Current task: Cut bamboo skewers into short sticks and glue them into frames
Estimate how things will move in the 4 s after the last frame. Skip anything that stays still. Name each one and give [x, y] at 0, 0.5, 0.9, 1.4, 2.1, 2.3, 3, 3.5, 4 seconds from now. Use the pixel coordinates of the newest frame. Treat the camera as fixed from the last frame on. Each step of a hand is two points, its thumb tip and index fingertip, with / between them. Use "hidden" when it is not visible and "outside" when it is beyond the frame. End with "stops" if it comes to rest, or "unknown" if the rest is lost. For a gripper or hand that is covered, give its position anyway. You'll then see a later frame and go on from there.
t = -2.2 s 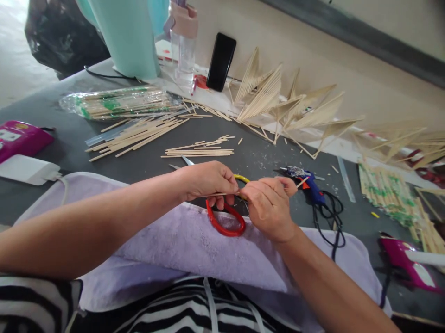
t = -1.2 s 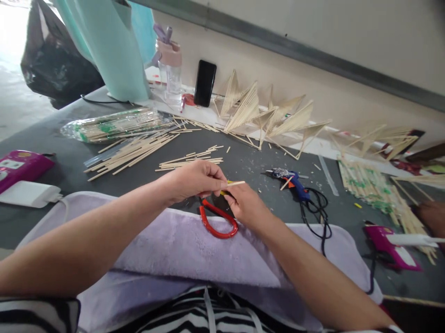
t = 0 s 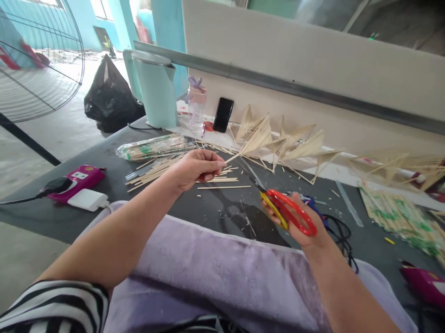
red and yellow handled scissors: [273, 199] [267, 206] [262, 212] [263, 212] [262, 214] [261, 215] [262, 214] [261, 218] [258, 216]
short bamboo stick: [225, 163] [234, 167] [243, 181] [248, 187] stops
left hand: [228, 165]/[223, 168] [236, 169]/[231, 173] [245, 182]/[240, 184] [248, 192]/[242, 191] [247, 193]/[241, 192] [248, 193]/[242, 193] [248, 193]/[245, 198] [243, 194]/[243, 198] [247, 195]/[242, 202]

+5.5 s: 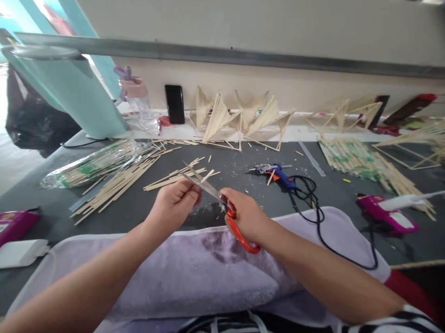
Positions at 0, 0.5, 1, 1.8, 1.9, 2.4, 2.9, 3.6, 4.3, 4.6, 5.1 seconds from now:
left hand: [198, 191]/[198, 204] [200, 187]/[202, 196] [195, 190]/[196, 200] [199, 187]/[197, 196] [199, 187]/[197, 195] [192, 191]/[197, 195] [194, 191]/[196, 198] [197, 191]/[198, 201] stops

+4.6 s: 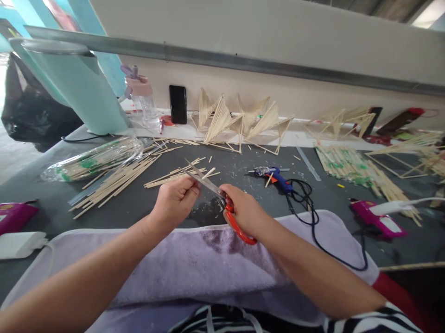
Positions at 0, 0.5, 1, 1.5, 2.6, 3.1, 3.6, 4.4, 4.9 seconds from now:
red and yellow handled scissors: [226, 202] [230, 204] [232, 204] [232, 204] [234, 202] [242, 203] [252, 178] [234, 203] [234, 195]
short bamboo stick: [202, 178] [204, 181] [204, 180] [204, 181] [200, 173] [204, 183] [219, 204] [184, 191] [203, 191]
left hand: [196, 188]/[198, 197] [199, 191]/[200, 200] [200, 188]/[201, 199] [201, 189]/[202, 198] [200, 182]/[203, 187] [207, 186]/[207, 194] [211, 199]/[215, 205] [194, 171]/[197, 175] [202, 184]/[207, 186]
right hand: [229, 210]/[220, 199] [232, 209]/[221, 200] [231, 209]/[221, 199] [232, 209]/[222, 200] [237, 205]/[226, 197] [239, 208]/[224, 199] [250, 198]/[234, 182] [235, 204]/[221, 190] [238, 202]/[226, 184]

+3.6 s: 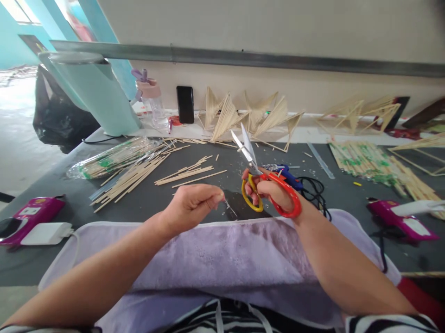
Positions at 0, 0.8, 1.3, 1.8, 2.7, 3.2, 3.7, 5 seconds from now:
red and yellow handled scissors: [260, 175] [242, 199] [241, 192] [240, 195] [235, 193] [240, 195] stops
short bamboo stick: [225, 200] [192, 187] [210, 187] [217, 192] [159, 189] [153, 197] [156, 195] hidden
twisted bamboo stick frame: [275, 119] [275, 119] [275, 119] [275, 119] [275, 119] [275, 119] [277, 116] [174, 190]
left hand: [218, 195]/[221, 200] [201, 168]/[204, 172] [209, 180]/[214, 183] [215, 187]/[217, 193] [203, 190]/[201, 195] [202, 180]/[204, 178] [202, 182]/[207, 176] [151, 230]/[153, 218]
right hand: [257, 194]/[241, 179] [242, 201]/[228, 187] [245, 199]/[233, 180] [245, 203]/[231, 188] [238, 201]/[234, 185] [301, 114]/[309, 108] [306, 104]/[303, 105] [183, 165]/[185, 168]

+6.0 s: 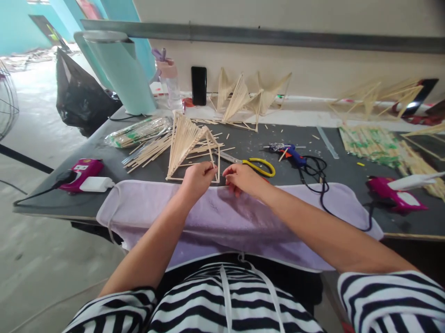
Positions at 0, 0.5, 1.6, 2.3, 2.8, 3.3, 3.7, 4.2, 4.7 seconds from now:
left hand: [216, 170]/[212, 179] [219, 167]/[215, 177] [219, 169]/[217, 177] [217, 169]/[214, 178] [220, 169]/[218, 178] [221, 170]/[220, 177] [216, 182]/[222, 178] stops
right hand: [226, 179]/[223, 175] [217, 186]/[222, 184] [222, 183]/[223, 183] [224, 181]/[224, 178] [221, 183]/[224, 182] [221, 182]/[223, 181] [225, 182]/[222, 182] [225, 182]/[222, 180] [258, 174]/[253, 174]

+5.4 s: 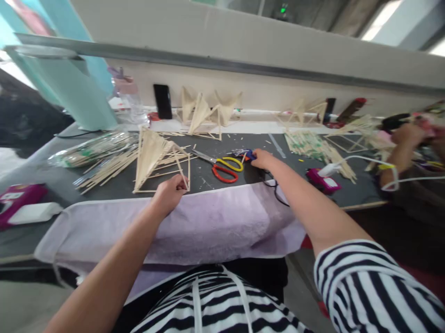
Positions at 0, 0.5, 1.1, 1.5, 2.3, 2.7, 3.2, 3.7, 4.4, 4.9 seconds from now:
blue hot glue gun: [248, 155] [281, 115] [219, 142] [215, 150] [212, 170] [211, 172] [211, 171] [210, 170] [213, 169] [210, 177]
right hand: [253, 163]/[252, 156] [273, 128]/[279, 121] [222, 157]/[219, 152] [218, 164]/[214, 161] [217, 183]/[207, 178] [214, 186]/[206, 178] [215, 184]/[208, 178] [214, 182]/[209, 178] [215, 179]/[211, 177] [213, 186]/[209, 183]

